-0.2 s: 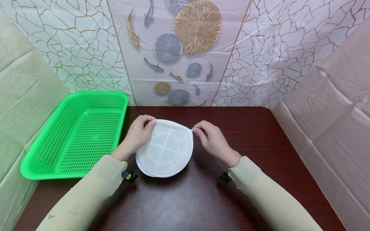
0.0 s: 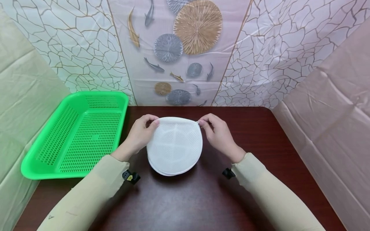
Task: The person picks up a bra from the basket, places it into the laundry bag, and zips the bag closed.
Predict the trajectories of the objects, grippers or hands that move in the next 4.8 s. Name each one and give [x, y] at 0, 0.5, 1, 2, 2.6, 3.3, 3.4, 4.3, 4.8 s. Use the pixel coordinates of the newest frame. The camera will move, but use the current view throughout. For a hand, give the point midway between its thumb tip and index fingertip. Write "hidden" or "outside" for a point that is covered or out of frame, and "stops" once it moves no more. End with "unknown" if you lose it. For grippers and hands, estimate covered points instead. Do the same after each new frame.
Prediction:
round white mesh laundry bag: [175, 146] [175, 147] [172, 152] [169, 155] [167, 154] [168, 150] [167, 150] [167, 150] [166, 154]
left hand: [163, 121] [166, 123] [180, 126] [175, 128] [172, 127] [168, 121] [167, 121] [171, 123] [175, 129]
right hand: [202, 123] [200, 126] [193, 128] [190, 132] [191, 133] [193, 128] [193, 128] [191, 131] [189, 132]

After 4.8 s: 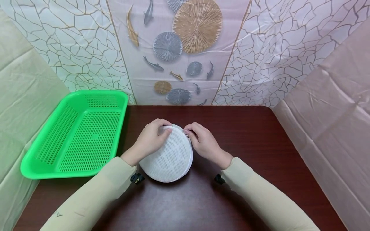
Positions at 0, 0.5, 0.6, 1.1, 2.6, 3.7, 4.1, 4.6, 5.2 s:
left hand: [175, 128] [173, 129] [173, 129] [172, 129] [174, 129] [169, 127] [167, 126] [171, 126] [176, 131]

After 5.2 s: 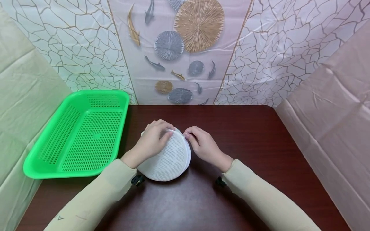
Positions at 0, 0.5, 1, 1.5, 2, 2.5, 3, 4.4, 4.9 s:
left hand: [177, 131] [176, 131] [173, 128] [172, 128] [171, 127] [168, 126] [182, 133] [174, 130] [172, 128]

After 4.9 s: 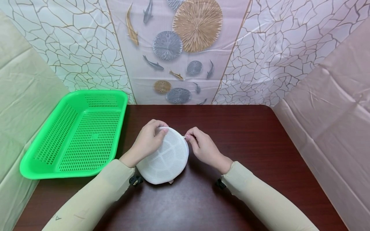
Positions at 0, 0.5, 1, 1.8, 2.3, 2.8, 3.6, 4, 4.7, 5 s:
round white mesh laundry bag: [162, 156] [163, 154] [169, 147] [168, 149] [167, 158] [167, 158] [165, 158] stops
left hand: [170, 128] [167, 125] [162, 119] [175, 122] [184, 135] [183, 134] [179, 133] [176, 130] [182, 133] [180, 133]
right hand: [190, 137] [191, 135] [196, 130] [194, 131] [190, 134] stops

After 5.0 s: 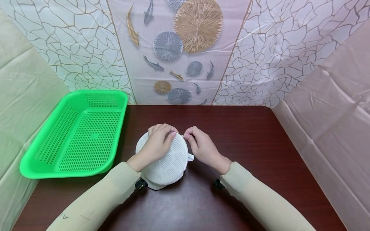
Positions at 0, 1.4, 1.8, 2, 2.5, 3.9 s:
left hand: [180, 134] [174, 130] stops

